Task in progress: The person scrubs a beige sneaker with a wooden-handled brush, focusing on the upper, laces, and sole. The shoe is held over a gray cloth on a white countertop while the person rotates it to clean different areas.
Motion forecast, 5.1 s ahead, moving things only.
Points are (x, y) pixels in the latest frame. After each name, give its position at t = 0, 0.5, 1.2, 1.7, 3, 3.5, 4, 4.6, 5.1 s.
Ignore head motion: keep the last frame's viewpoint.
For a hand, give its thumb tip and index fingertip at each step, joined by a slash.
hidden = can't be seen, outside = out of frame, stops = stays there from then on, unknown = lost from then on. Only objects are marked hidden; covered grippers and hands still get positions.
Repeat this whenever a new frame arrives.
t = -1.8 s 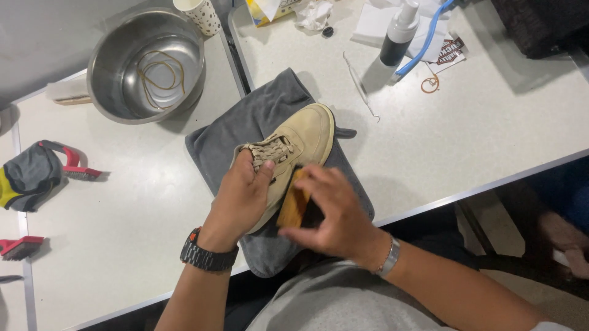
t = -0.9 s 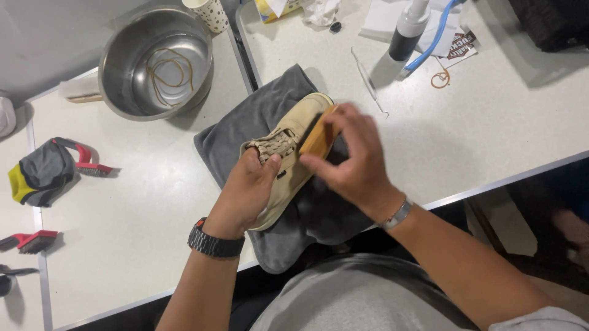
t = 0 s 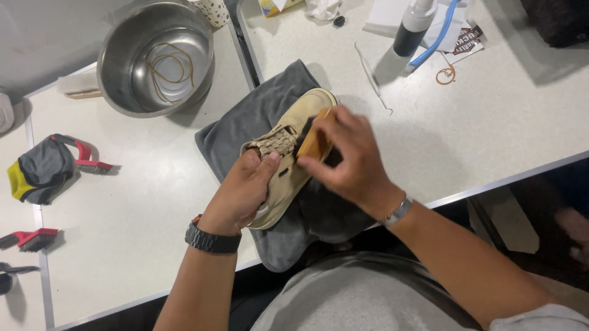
beige sneaker: (284, 151) (287, 147) (291, 153) (288, 152) (288, 151) (289, 151) (290, 157) (290, 160) (291, 162)
wooden brush with black bristles: (314, 138) (298, 171) (346, 141) (306, 166) (297, 208) (298, 202) (310, 160) (324, 122) (316, 134)
left hand: (284, 143)/(287, 151) (273, 155)/(284, 171) (278, 187)/(281, 185) (293, 204)/(289, 164) (284, 218)/(280, 163) (298, 219)/(284, 156) (292, 220)/(281, 166) (292, 221)/(291, 157) (295, 219)/(299, 158)
right hand: (296, 163)/(310, 130) (284, 204)/(290, 161) (354, 153)/(355, 122) (294, 201)/(313, 151) (293, 257)/(299, 193) (293, 247)/(300, 184) (303, 195)/(305, 148) (312, 151)/(320, 114) (312, 162)/(318, 124)

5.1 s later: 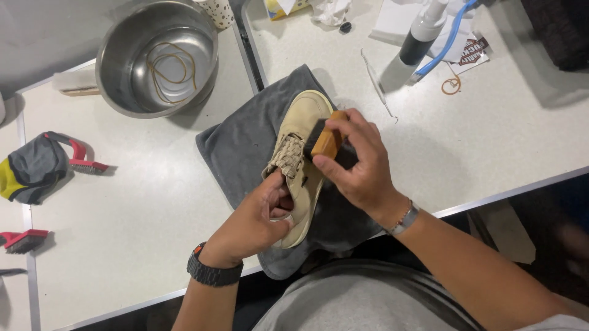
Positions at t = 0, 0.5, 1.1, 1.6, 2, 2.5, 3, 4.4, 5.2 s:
beige sneaker: (297, 165) (299, 166) (300, 167) (298, 166) (296, 164) (290, 160) (298, 163) (284, 195) (275, 199)
wooden brush with black bristles: (325, 138) (332, 114) (343, 134) (346, 136) (310, 238) (292, 260) (386, 151) (377, 151) (314, 182)
left hand: (300, 224)/(305, 161) (295, 229)/(309, 172) (290, 226)/(307, 172) (289, 221)/(303, 166) (287, 220)/(299, 167) (283, 216)/(290, 160) (291, 243)/(291, 211) (298, 188)/(289, 149) (296, 186)/(304, 140)
right hand: (320, 166)/(327, 127) (317, 134)/(332, 98) (334, 161)/(344, 122) (333, 159)/(347, 126) (305, 278)/(307, 237) (287, 299)/(287, 259) (411, 157)/(397, 133) (390, 160)/(383, 138) (296, 223)/(314, 172)

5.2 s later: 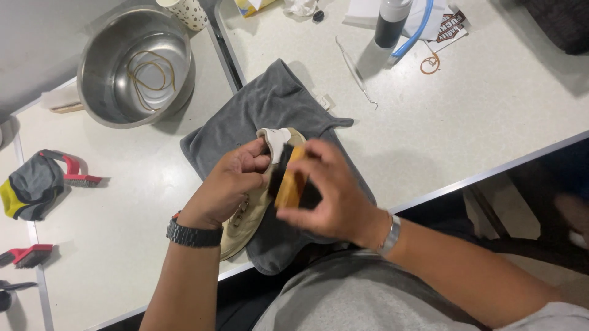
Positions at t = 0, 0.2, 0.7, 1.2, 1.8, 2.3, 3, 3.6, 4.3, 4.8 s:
wooden brush with black bristles: (289, 178) (286, 194) (266, 228) (264, 218) (345, 139) (339, 148) (338, 149) (310, 165) (272, 143) (275, 130)
left hand: (275, 183)/(282, 136) (264, 177)/(279, 135) (235, 142)/(290, 140) (220, 138)/(287, 136) (253, 205)/(270, 170) (261, 182)/(264, 192) (246, 182)/(251, 184) (248, 171)/(250, 180) (249, 172)/(246, 186) (248, 172)/(246, 185)
right hand: (275, 220)/(289, 168) (276, 231)/(280, 187) (260, 270)/(261, 224) (255, 259)/(261, 214) (354, 144)/(355, 123) (347, 155)/(346, 129) (343, 157)/(346, 131) (303, 205)/(317, 148) (258, 179)/(273, 132) (265, 165)/(278, 117)

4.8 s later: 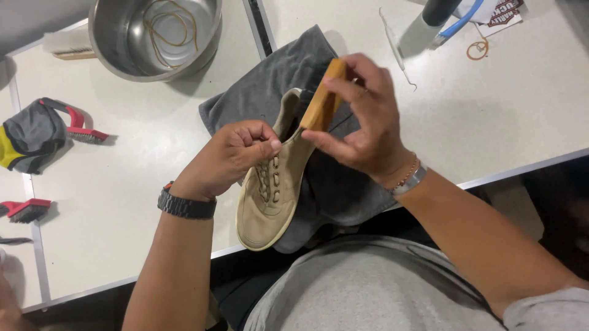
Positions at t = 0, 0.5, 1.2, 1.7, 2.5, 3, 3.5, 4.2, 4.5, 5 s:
wooden brush with black bristles: (321, 97) (310, 136) (318, 121) (320, 105) (286, 181) (285, 207) (293, 215) (327, 132) (304, 191) (288, 187)
right hand: (303, 134)/(327, 82) (294, 174)/(310, 122) (305, 156)/(323, 106) (305, 139)/(326, 91) (281, 223)/(292, 175) (284, 247)/(280, 209) (295, 253)/(286, 219) (312, 162)/(324, 128) (296, 231)/(298, 188) (283, 238)/(282, 186)

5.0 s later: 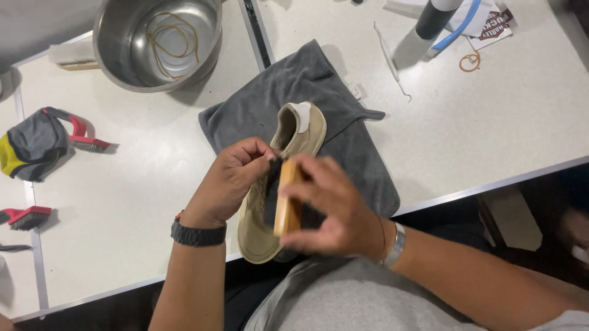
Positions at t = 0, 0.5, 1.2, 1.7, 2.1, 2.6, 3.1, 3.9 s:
beige sneaker: (267, 182) (286, 181) (293, 163) (293, 161) (295, 162) (297, 156) (304, 166) (297, 167)
wooden brush with black bristles: (285, 197) (395, 119) (407, 123) (400, 127) (400, 128) (402, 127) (396, 128) (347, 158)
left hand: (273, 157)/(272, 165) (303, 192)/(291, 158) (288, 128)/(270, 140) (286, 174)/(269, 165) (289, 161)/(277, 163) (290, 145)/(282, 155) (316, 164)/(304, 167) (294, 151)/(301, 161)
right hand: (280, 247)/(280, 195) (419, 123)/(409, 100) (440, 127)/(417, 107) (431, 125)/(409, 105) (433, 126)/(410, 106) (434, 124)/(411, 104) (423, 130)/(404, 108) (343, 195)/(350, 144)

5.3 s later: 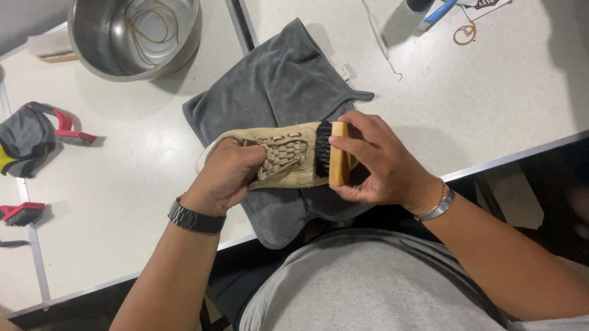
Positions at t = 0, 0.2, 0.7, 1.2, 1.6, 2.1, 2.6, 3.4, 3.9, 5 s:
wooden brush with black bristles: (334, 154) (334, 153) (337, 154) (336, 151) (313, 141) (316, 110) (269, 106) (409, 110) (414, 114) (302, 172)
left hand: (285, 155)/(294, 145) (277, 157)/(291, 147) (296, 155)/(284, 150) (296, 172)/(292, 146) (268, 180)/(286, 140) (269, 175)/(289, 143) (270, 182)/(291, 143) (231, 202)/(171, 142) (241, 191)/(212, 149) (244, 192)/(214, 149)
right hand: (331, 181)/(326, 141) (330, 180)/(327, 139) (334, 184)/(329, 141) (333, 186)/(331, 137) (308, 181)/(311, 129) (303, 155)/(316, 98) (261, 152)/(267, 89) (392, 143)/(419, 96) (398, 147)/(433, 96) (290, 211)/(294, 157)

